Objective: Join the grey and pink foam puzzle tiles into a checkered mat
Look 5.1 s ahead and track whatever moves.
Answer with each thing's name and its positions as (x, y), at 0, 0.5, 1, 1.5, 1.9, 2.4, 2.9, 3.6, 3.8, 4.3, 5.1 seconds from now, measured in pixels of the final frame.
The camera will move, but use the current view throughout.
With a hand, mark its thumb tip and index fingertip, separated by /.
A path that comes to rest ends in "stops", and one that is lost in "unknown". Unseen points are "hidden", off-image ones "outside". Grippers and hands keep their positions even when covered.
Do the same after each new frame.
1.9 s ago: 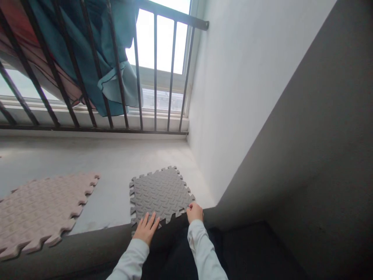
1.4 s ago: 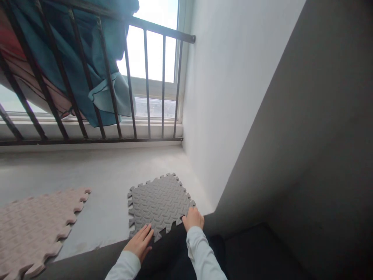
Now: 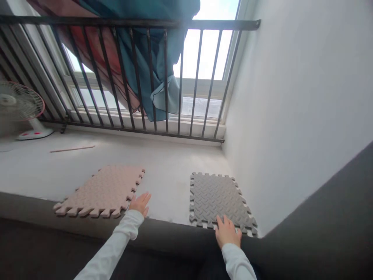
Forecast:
pink foam puzzle tile: (106, 189) (105, 187) (152, 180) (169, 192) (168, 192) (164, 195) (162, 196) (166, 194) stops
left hand: (145, 208)/(153, 197) (125, 205)/(127, 201) (172, 202)/(171, 198) (194, 215)/(194, 207) (195, 219)/(194, 207) (191, 216)/(192, 210) (190, 215)/(193, 214) (189, 214)/(193, 212) (189, 214)/(192, 210) (189, 219)/(193, 209) (192, 217)/(195, 209)

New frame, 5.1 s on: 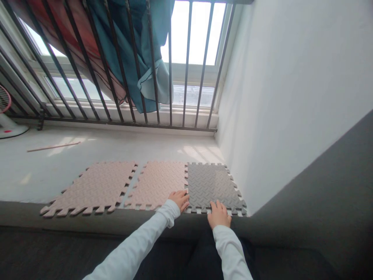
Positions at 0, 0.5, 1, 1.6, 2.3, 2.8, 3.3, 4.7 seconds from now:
left hand: (188, 204)/(190, 197) (186, 193)/(188, 185) (187, 186)/(187, 181) (188, 178)/(188, 170) (188, 172)/(189, 166) (187, 187)/(188, 175) (184, 200)/(185, 186) (111, 214)/(120, 198)
right hand: (214, 214)/(210, 202) (214, 215)/(210, 202) (215, 214)/(210, 203) (215, 213)/(211, 203) (216, 212)/(211, 202) (214, 211)/(210, 202) (185, 219)/(183, 207) (196, 209)/(197, 199)

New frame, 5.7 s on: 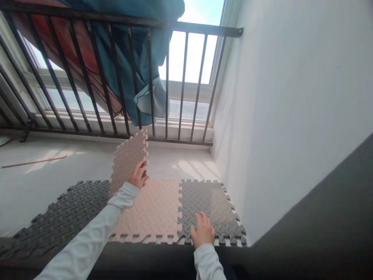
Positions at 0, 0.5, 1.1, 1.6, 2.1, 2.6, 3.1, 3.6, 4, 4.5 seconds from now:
pink foam puzzle tile: (129, 163) (193, 171) (197, 173) (201, 170) stops
left hand: (146, 176)/(147, 171) (214, 182)/(213, 174) (179, 186)/(178, 181) (188, 183)/(185, 178) (186, 182)/(185, 179) (184, 182)/(186, 179) (186, 185)/(188, 181) (197, 189)/(193, 181) (198, 189)/(195, 181) (202, 191)/(197, 181)
right hand: (197, 227)/(196, 214) (224, 227)/(225, 218) (222, 224)/(225, 216) (222, 227)/(226, 218) (213, 197)/(218, 188) (210, 192)/(220, 183) (209, 191)/(214, 182) (209, 190)/(211, 182) (209, 189)/(207, 183) (208, 190)/(208, 183)

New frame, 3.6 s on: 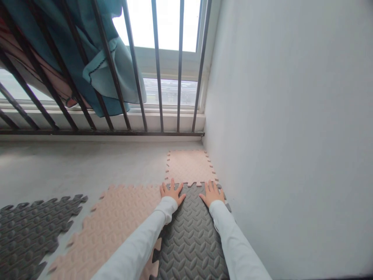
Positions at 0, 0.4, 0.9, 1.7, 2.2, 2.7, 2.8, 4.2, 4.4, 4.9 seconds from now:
grey foam puzzle tile: (29, 233) (29, 233) (29, 233) (29, 233) (29, 233) (29, 233) (29, 233) outside outside outside
left hand: (186, 195)/(182, 184) (188, 194)/(184, 183) (192, 197)/(186, 183) (181, 202)/(178, 187) (178, 203)/(175, 191) (128, 263)/(133, 237) (118, 274)/(125, 245) outside outside outside
right hand: (201, 194)/(204, 183) (201, 194)/(199, 185) (201, 194)/(200, 184) (201, 193)/(200, 183) (203, 194)/(199, 184) (203, 191)/(197, 185) (197, 191)/(192, 185) (171, 227)/(170, 210) (169, 231)/(168, 213) (171, 231)/(170, 215)

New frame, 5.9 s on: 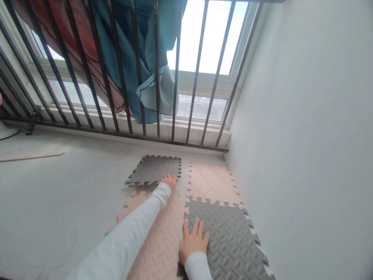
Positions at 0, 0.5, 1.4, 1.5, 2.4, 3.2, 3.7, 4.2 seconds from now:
grey foam puzzle tile: (156, 170) (170, 173) stops
left hand: (171, 178)/(173, 175) (183, 191)/(184, 186) (184, 193)/(184, 188) unknown

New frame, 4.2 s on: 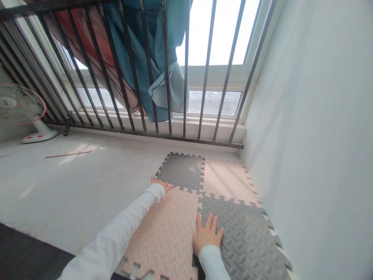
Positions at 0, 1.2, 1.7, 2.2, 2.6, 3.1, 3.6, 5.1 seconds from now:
left hand: (174, 186)/(170, 182) (206, 171)/(205, 166) (204, 173)/(205, 167) (207, 168)/(206, 164) (208, 164)/(205, 160) (206, 167)/(205, 162) (207, 164)/(207, 163) (169, 187)/(163, 182)
right hand: (196, 231)/(199, 214) (194, 225)/(196, 210) (196, 223)/(197, 210) (194, 222)/(196, 209) (193, 219)/(196, 208) (194, 217)/(196, 208) (196, 217)/(197, 207) (201, 226)/(206, 206)

